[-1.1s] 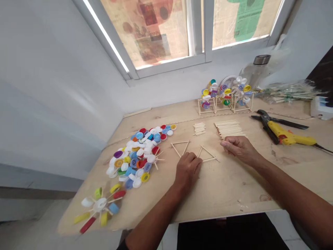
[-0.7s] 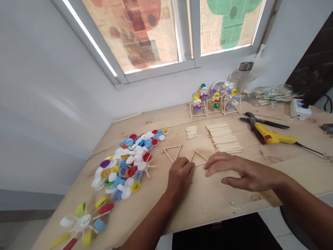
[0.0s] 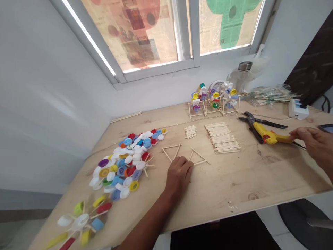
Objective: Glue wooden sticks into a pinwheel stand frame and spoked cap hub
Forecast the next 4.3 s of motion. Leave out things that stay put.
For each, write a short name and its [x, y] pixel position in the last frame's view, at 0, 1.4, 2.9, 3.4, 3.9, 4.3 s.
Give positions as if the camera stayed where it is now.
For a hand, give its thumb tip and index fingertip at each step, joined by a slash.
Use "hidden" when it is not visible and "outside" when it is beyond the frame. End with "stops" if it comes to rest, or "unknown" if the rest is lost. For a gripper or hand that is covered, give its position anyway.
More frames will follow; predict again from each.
yellow hot glue gun: [267, 135] [232, 159] [230, 161] stops
right hand: [294, 133]/[290, 135] [232, 170]/[236, 169] [233, 170]/[238, 170] stops

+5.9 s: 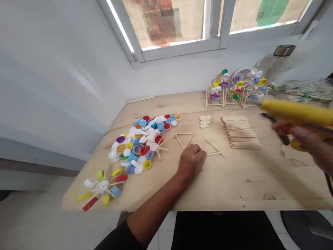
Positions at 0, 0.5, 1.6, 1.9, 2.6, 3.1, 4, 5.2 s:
yellow hot glue gun: [299, 113] [318, 125] [295, 137] [284, 141] [274, 150] [236, 168] [223, 169] [220, 164]
left hand: [205, 155]/[206, 158] [205, 155]/[206, 158] [205, 154]/[206, 158] [206, 155]/[207, 158] [204, 153]/[206, 156] [204, 149]/[206, 151] stops
right hand: [283, 129]/[279, 127] [299, 132]/[301, 128] [284, 143]/[289, 137] [281, 146]/[281, 139] [267, 157]/[266, 151] [235, 176]/[237, 174] [223, 175]/[226, 176] [218, 169]/[224, 170]

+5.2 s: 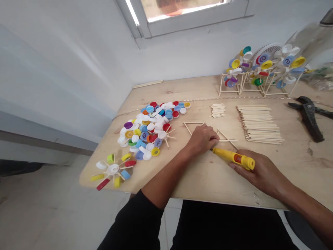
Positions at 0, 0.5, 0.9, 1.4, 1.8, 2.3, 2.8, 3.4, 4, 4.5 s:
yellow hot glue gun: [234, 158] [234, 158] [233, 158] [234, 158] [235, 156] [251, 159] outside [332, 124] [327, 127] outside
single wooden stick: [225, 141] [226, 141] [225, 141] [225, 141] [226, 141] [225, 140] [225, 140] [226, 141] [227, 143] [227, 148]
left hand: [216, 140]/[218, 143] [216, 140]/[218, 143] [216, 140]/[218, 143] [216, 140]/[218, 143] [216, 140]/[218, 143] [216, 140]/[218, 143] [214, 141]/[218, 144] [215, 141]/[218, 143] [217, 143]/[219, 146] [216, 146]/[219, 150]
right hand: [231, 163]/[238, 165] [232, 164]/[239, 166] [232, 163]/[239, 166] [232, 164]/[239, 166] [232, 163]/[239, 165] [246, 168]/[253, 169] outside [327, 130]/[328, 126] outside [321, 136]/[322, 125]

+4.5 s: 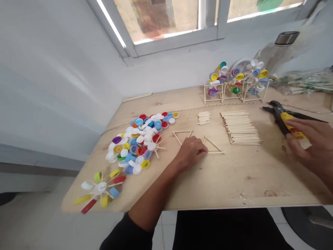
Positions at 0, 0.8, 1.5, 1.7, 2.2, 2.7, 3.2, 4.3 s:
single wooden stick: [213, 153] [213, 153] [208, 155] stops
left hand: [203, 152]/[206, 156] [204, 153]/[206, 156] [195, 145]/[199, 147] [192, 147]/[196, 150] [194, 151]/[196, 155] [194, 151]/[197, 155] [194, 152]/[197, 156] [196, 153]/[198, 155]
right hand: [287, 134]/[286, 124] [242, 144]/[236, 138] [215, 153]/[213, 154] [213, 155]/[213, 156] stops

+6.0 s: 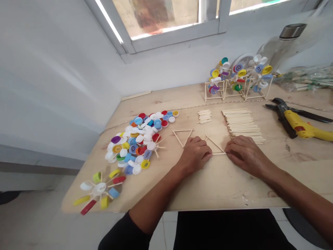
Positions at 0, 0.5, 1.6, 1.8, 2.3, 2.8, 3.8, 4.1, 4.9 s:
left hand: [211, 155]/[210, 156] [211, 155]/[210, 157] [211, 156]/[211, 157] [209, 152]/[209, 154] [194, 157]/[199, 156] [197, 157]/[198, 158] stops

